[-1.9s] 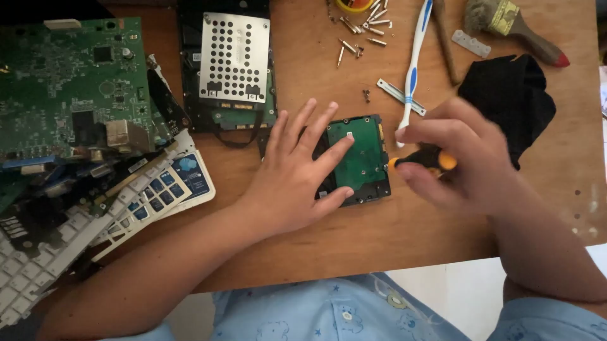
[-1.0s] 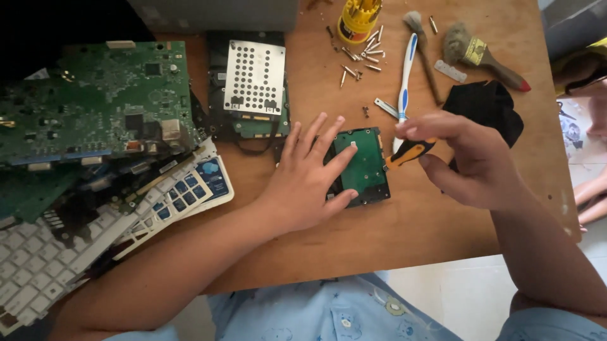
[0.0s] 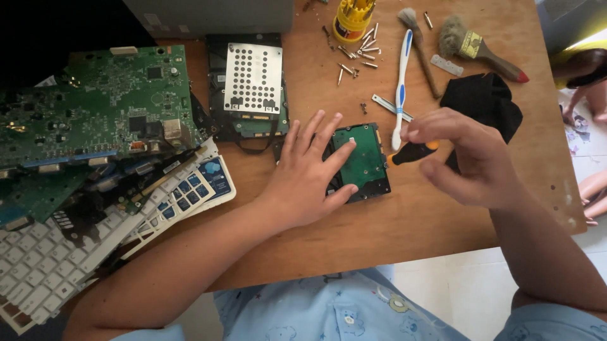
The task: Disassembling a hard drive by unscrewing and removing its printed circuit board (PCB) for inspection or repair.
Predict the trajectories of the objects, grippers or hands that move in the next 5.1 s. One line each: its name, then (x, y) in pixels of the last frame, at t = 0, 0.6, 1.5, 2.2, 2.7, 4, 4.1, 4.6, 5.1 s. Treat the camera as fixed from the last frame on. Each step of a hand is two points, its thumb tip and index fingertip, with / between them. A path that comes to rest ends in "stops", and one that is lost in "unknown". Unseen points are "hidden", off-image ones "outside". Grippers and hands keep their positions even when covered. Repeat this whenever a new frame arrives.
orange and black screwdriver: (413, 152) (406, 142) (449, 71) (449, 71) (454, 69) (382, 174) (380, 173) (374, 177) (372, 178)
left hand: (355, 186)/(353, 144) (355, 186)/(353, 145) (370, 162)/(376, 174) (383, 120)/(375, 121) (372, 91)/(365, 92) (345, 212)/(345, 140) stops
right hand: (422, 158)/(416, 139) (398, 151)/(398, 122) (453, 74)/(465, 40) (453, 72)/(468, 40) (454, 71)/(472, 38) (382, 191)/(400, 149) (381, 192)/(397, 150) (372, 194)/(385, 157) (376, 193)/(381, 168)

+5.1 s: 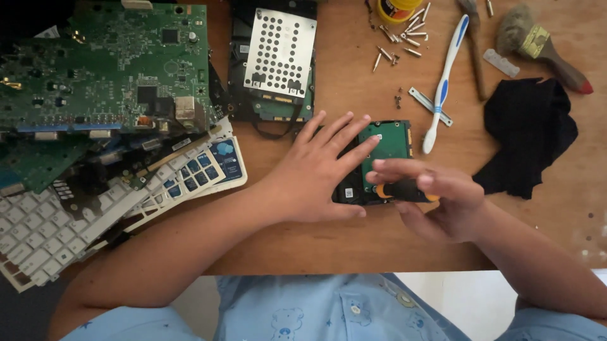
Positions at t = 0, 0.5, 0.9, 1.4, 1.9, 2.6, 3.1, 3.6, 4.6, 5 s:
orange and black screwdriver: (406, 190) (400, 188) (412, 179) (401, 184) (403, 186) (398, 183) (398, 181) (398, 179) (405, 175) (392, 177)
left hand: (364, 215)/(379, 137) (367, 215)/(380, 138) (365, 217)/(382, 139) (363, 217)/(382, 141) (364, 216)/(381, 142) (368, 215)/(379, 126) stops
right hand: (404, 206)/(421, 184) (408, 204)/(411, 177) (416, 195)/(460, 166) (402, 210)/(423, 180) (399, 221)/(429, 180) (394, 207)/(422, 170) (384, 203)/(420, 169) (387, 194)/(411, 165) (395, 194)/(444, 149) (389, 193)/(406, 159)

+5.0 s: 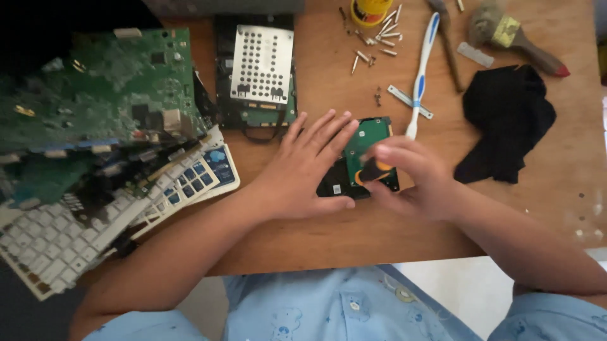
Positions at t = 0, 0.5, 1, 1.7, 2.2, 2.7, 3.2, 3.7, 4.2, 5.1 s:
orange and black screwdriver: (374, 170) (385, 164) (474, 63) (489, 50) (495, 52) (470, 66) (442, 81) stops
small green hard drive circuit board: (368, 145) (368, 145) (368, 145) (368, 145) (368, 145) (368, 145) (372, 145) (330, 118) (333, 132) (338, 159)
black cloth: (507, 118) (507, 118) (507, 118) (507, 118) (507, 118) (507, 118) (507, 118) (496, 125) (359, 161) (374, 169)
left hand: (354, 204)/(357, 124) (353, 185)/(354, 172) (364, 184)/(358, 189) (395, 95)/(386, 92) (388, 77)/(382, 82) (383, 196)/(384, 129) (379, 181)/(384, 151) (290, 112)/(306, 107) (326, 175)/(333, 136) (329, 177)/(336, 139)
right hand: (371, 185)/(378, 151) (374, 184)/(384, 133) (464, 72)/(506, 25) (492, 48)/(520, 20) (494, 51)/(525, 19) (460, 79)/(481, 26) (424, 88)/(447, 50) (512, 123)/(510, 79) (360, 168)/(348, 138) (385, 166)/(379, 126)

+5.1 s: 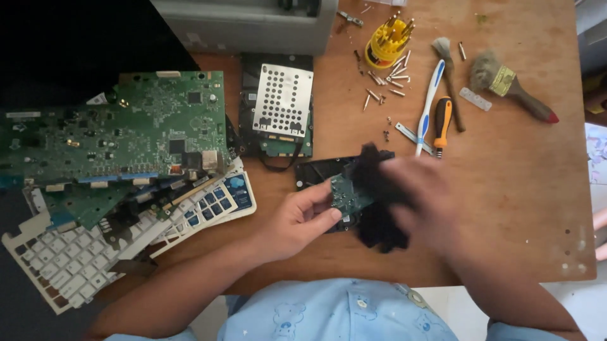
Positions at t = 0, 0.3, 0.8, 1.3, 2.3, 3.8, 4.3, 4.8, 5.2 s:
small green hard drive circuit board: (349, 192) (356, 188) (352, 190) (347, 184) (325, 151) stops
black cloth: (379, 199) (376, 213) (389, 198) (378, 203) (384, 177) (413, 222) (411, 215) (401, 221) (420, 224)
left hand: (342, 212)/(350, 177) (347, 222)/(355, 183) (339, 212)/(342, 176) (335, 209)/(340, 171) (310, 174)/(308, 144) (310, 175)/(310, 145) (313, 173)/(317, 149) (313, 173)/(316, 147) (310, 174)/(311, 143)
right hand: (393, 202)/(390, 168) (370, 213)/(361, 196) (392, 191)/(388, 167) (381, 213)/(379, 184) (379, 192)/(361, 167) (405, 217)/(387, 196) (403, 208)/(387, 181) (396, 226)/(364, 215) (397, 199)/(379, 174)

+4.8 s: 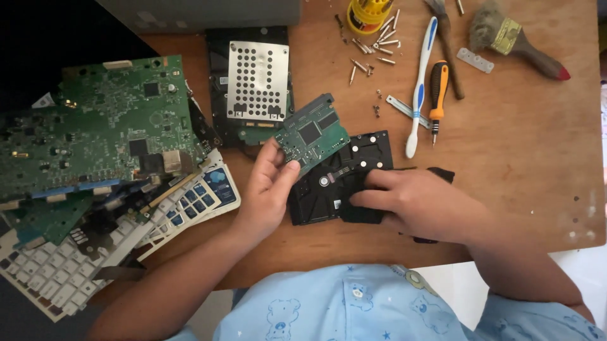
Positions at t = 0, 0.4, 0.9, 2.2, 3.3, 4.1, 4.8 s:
black cloth: (398, 201) (418, 204) (418, 196) (402, 188) (409, 207) (396, 195) (395, 193)
right hand: (392, 210)/(357, 201) (392, 180)/(371, 155) (401, 164)/(390, 133) (377, 163)/(354, 142) (394, 207)/(371, 178) (401, 224)/(369, 200) (415, 215)/(372, 187)

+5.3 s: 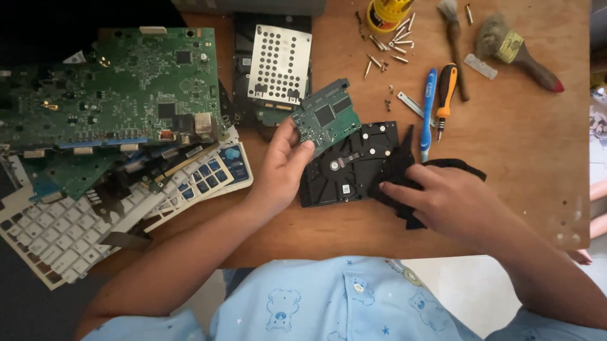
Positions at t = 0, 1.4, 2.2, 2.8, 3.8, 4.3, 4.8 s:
small green hard drive circuit board: (326, 117) (326, 117) (327, 117) (327, 117) (326, 116) (331, 116) (382, 147)
black cloth: (413, 178) (425, 180) (402, 156) (397, 171) (418, 186) (484, 159) (530, 138)
left hand: (311, 141)/(316, 118) (311, 140)/(309, 109) (310, 142)/(309, 111) (310, 140)/(307, 109) (308, 140)/(305, 108) (312, 143)/(315, 115) (340, 168)/(364, 145)
right hand: (423, 205)/(385, 188) (428, 168)/(405, 150) (390, 176)/(367, 162) (410, 203)/(382, 189) (412, 164)/(392, 139) (513, 119)/(513, 93) (401, 169)/(397, 113)

